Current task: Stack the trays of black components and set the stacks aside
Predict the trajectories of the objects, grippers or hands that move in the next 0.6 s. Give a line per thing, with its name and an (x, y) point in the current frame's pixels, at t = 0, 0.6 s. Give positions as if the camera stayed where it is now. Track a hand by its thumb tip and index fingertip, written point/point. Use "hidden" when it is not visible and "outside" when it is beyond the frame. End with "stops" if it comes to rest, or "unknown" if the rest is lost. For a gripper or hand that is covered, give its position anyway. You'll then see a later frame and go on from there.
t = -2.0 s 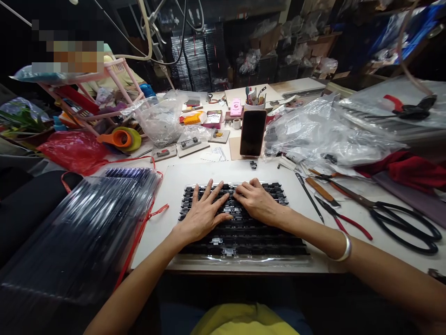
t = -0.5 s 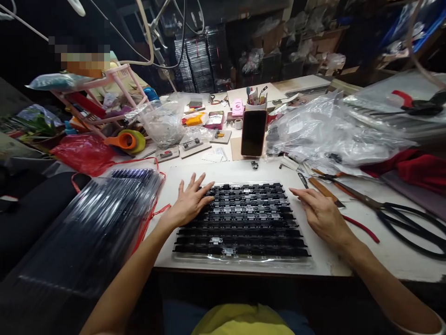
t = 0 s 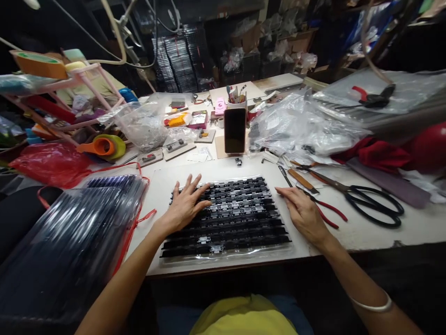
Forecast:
tray of black components: (223, 216) (213, 225)
left hand: (207, 200)/(208, 184) (151, 229)/(154, 218)
right hand: (286, 198)/(274, 189) (282, 226)/(273, 213)

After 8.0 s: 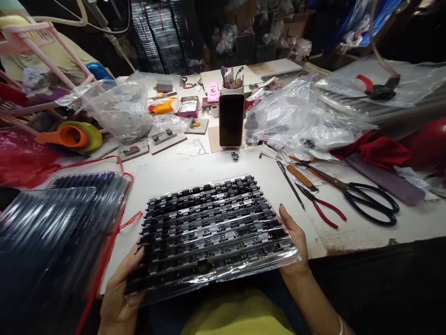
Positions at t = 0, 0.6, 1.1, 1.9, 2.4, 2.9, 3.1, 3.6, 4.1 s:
tray of black components: (208, 230) (207, 226) (208, 225) (209, 220) (207, 221) (208, 212) stops
left hand: (144, 248)/(148, 227) (149, 244)/(148, 222) (144, 243)/(148, 219) (143, 248)/(148, 221) (146, 247)/(147, 225) (143, 248)/(139, 223) (145, 246)/(140, 222) (147, 245)/(144, 221) (144, 246)/(139, 222)

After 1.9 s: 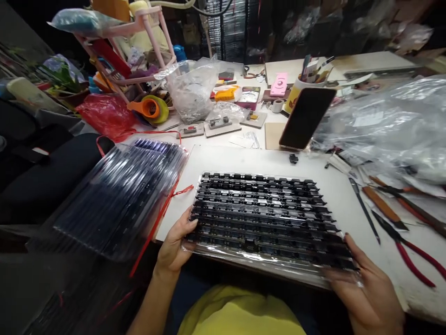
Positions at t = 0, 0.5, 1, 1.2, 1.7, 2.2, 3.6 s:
tray of black components: (261, 216) (258, 216) (261, 207) (263, 209) (264, 207) (263, 208) (269, 203)
right hand: (337, 236)/(333, 221) (339, 237)/(333, 224) (351, 239)/(345, 220) (352, 240)/(348, 221) (351, 237)/(346, 220) (350, 239)/(348, 228) (358, 237)/(346, 222)

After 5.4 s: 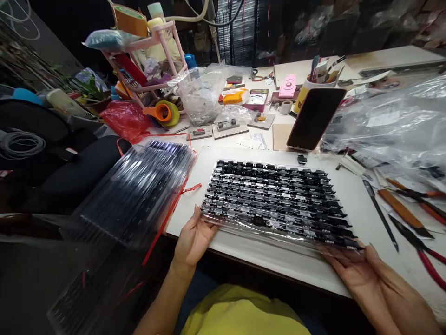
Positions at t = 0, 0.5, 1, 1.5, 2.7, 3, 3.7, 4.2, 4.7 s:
tray of black components: (272, 198) (272, 198) (273, 197) (270, 197) (273, 197) (272, 198) (267, 199) (272, 205) (272, 221)
left hand: (199, 205)/(208, 202) (200, 207)/(210, 202) (200, 209)/(209, 199) (199, 209)/(206, 195) (198, 204)/(207, 200) (198, 202)/(208, 200) (198, 202)/(206, 202) (196, 201)/(206, 194) (226, 227)/(227, 207)
right hand: (361, 240)/(348, 224) (356, 246)/(352, 240) (369, 249)/(352, 243) (376, 254)/(355, 242) (372, 253)/(355, 259) (366, 252)/(353, 256) (351, 250)/(349, 254) (356, 277)/(344, 280) (334, 316)/(313, 307)

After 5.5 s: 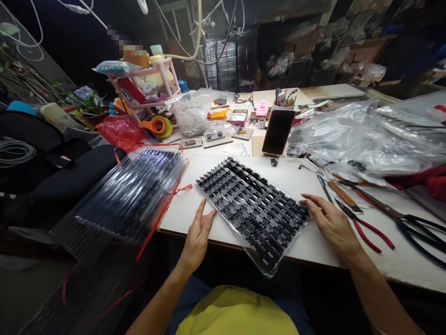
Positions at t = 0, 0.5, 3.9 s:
left hand: (211, 217)/(204, 199) (242, 177)/(241, 168) (233, 247)/(242, 233)
right hand: (307, 201)/(301, 196) (227, 290)/(215, 258) (276, 273)/(265, 255)

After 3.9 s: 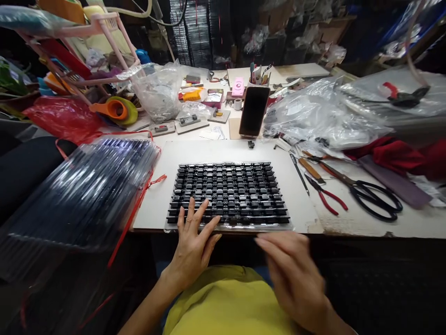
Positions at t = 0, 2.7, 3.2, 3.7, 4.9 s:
empty clear plastic tray: (75, 203) (127, 159) (231, 185) stops
left hand: (213, 232)/(221, 217) (30, 251)/(30, 223) (164, 198)/(166, 191) (173, 178)/(177, 168) (200, 172)/(194, 158)

